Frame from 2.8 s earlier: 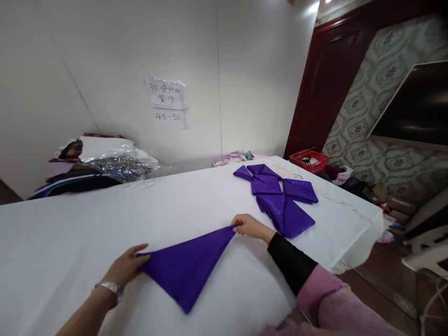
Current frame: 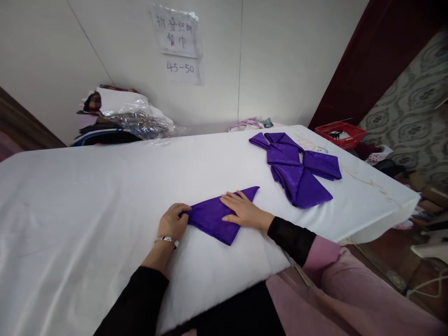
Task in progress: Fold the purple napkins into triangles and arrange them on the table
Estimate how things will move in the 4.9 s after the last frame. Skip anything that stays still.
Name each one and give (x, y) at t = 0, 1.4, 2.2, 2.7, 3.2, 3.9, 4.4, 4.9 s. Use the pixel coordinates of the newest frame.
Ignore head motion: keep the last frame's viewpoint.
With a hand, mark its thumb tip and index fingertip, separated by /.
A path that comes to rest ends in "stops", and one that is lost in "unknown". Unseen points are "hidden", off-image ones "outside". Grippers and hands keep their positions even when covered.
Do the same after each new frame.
purple napkin: (221, 217) (221, 217) (227, 206) (226, 205) (195, 234) (187, 217) (179, 219) (183, 223)
left hand: (185, 214)/(192, 211) (184, 208)/(183, 200) (189, 206)/(189, 202) (219, 228)/(221, 215) (168, 211)/(172, 200) (157, 251)/(175, 235) (195, 232)/(198, 225) (172, 218)/(176, 221)
right hand: (223, 220)/(218, 201) (220, 205)/(216, 195) (232, 196)/(235, 196) (229, 195)/(230, 194) (213, 234)/(214, 236) (228, 215)/(214, 216) (218, 213)/(214, 214) (212, 221)/(210, 218)

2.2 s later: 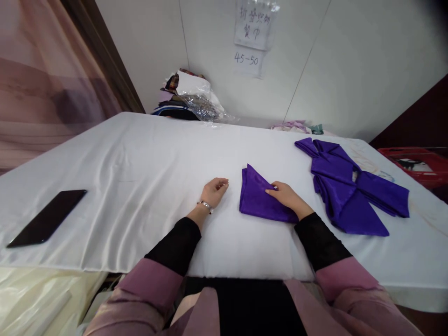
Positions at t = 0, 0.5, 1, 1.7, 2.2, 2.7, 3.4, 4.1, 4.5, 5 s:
purple napkin: (259, 198) (260, 195) (229, 210) (225, 194) (219, 192) (222, 196) (221, 196) (219, 194) stops
left hand: (228, 185)/(227, 182) (250, 213)/(254, 203) (211, 183)/(215, 175) (197, 212)/(211, 204) (228, 208)/(232, 204) (216, 190)/(216, 193) (216, 194)/(217, 191) (231, 210)/(237, 203) (229, 218)/(236, 206) (226, 205)/(229, 202)
right hand: (267, 190)/(268, 191) (264, 188)/(264, 187) (246, 216)/(245, 218) (260, 205)/(247, 201) (252, 200)/(247, 200) (247, 205)/(244, 202) (250, 204)/(245, 201) (252, 200)/(246, 197) (253, 206)/(245, 195) (256, 210)/(244, 197)

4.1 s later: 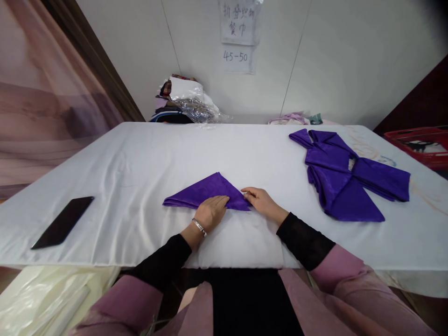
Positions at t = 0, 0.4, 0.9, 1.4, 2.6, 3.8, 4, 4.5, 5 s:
left hand: (224, 206)/(230, 199) (223, 214)/(229, 202) (218, 202)/(223, 199) (229, 202)/(236, 197) (195, 200)/(194, 190) (189, 198)/(192, 193) (192, 201)/(195, 194) (184, 207)/(191, 202) (199, 214)/(206, 205)
right hand: (244, 195)/(239, 193) (246, 201)/(237, 191) (249, 204)/(237, 193) (252, 202)/(241, 185) (240, 195)/(237, 199) (225, 181)/(225, 182) (220, 197)/(214, 187) (224, 226)/(218, 208) (248, 212)/(233, 209)

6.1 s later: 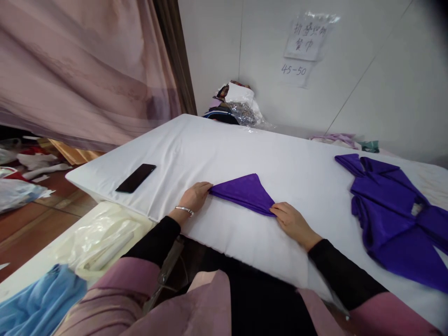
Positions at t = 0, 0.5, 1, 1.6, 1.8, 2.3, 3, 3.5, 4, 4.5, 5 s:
purple napkin: (246, 193) (251, 193) (252, 193) stops
left hand: (208, 190)/(215, 186) (211, 202)/(223, 193) (219, 194)/(221, 195) (226, 198)/(230, 191) (233, 200)/(234, 191) (224, 197)/(231, 197) (229, 192)/(231, 191) (224, 197)/(229, 196) (218, 202)/(223, 199) (238, 194)/(223, 199) (239, 196)/(224, 196)
right hand: (278, 214)/(267, 211) (289, 206)/(278, 203) (288, 207)/(278, 204) (265, 207)/(262, 199) (250, 203)/(248, 198) (252, 204)/(250, 201) (254, 201)/(250, 198) (254, 203)/(250, 201) (269, 210)/(263, 209) (268, 200)/(275, 210) (265, 203)/(276, 206)

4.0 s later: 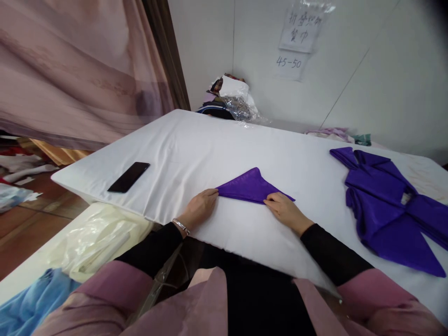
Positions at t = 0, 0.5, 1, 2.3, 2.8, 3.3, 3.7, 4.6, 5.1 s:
purple napkin: (251, 188) (252, 187) (251, 187) (250, 187) (258, 199) (258, 198) (257, 196) (245, 194) (245, 195)
left hand: (215, 199)/(221, 196) (236, 190)/(221, 196) (236, 192)/(222, 192) (256, 215)/(251, 197) (249, 216)/(251, 207) (259, 223)/(259, 208) (260, 223)/(259, 209) (252, 208)/(249, 222) (254, 207)/(248, 208)
right hand: (267, 204)/(261, 204) (266, 195)/(273, 205) (263, 198)/(273, 200) (287, 198)/(276, 197) (296, 229)/(282, 224) (296, 229)/(277, 215) (283, 226)/(274, 218) (255, 182)/(251, 176) (252, 191)/(249, 190)

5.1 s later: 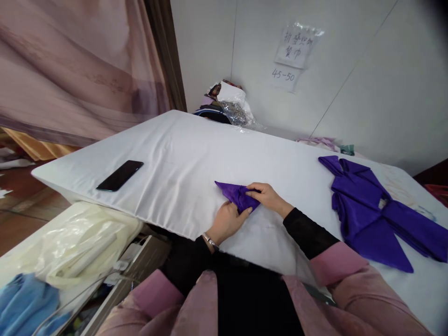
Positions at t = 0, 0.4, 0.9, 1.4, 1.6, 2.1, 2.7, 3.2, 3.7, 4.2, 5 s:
purple napkin: (239, 197) (241, 199) (237, 200) (236, 200) (236, 199) (237, 196) (238, 197) (237, 198) (236, 198) (248, 195) (241, 196)
left hand: (248, 208)/(242, 210) (241, 198)/(238, 202) (227, 188)/(228, 190) (224, 187)/(222, 188) (223, 187)/(220, 187) (223, 186)/(220, 179) (222, 185)/(223, 181) (223, 185)/(232, 183) (222, 185)/(228, 187) (229, 196)/(230, 201) (234, 192)/(234, 192)
right hand: (247, 193)/(243, 192) (241, 189)/(240, 191) (232, 185)/(232, 188) (229, 186)/(229, 189) (229, 185)/(229, 188) (244, 191)/(243, 187) (261, 196)/(260, 194) (259, 197)/(264, 204) (257, 201)/(257, 200) (273, 203)/(267, 207) (242, 202)/(245, 188)

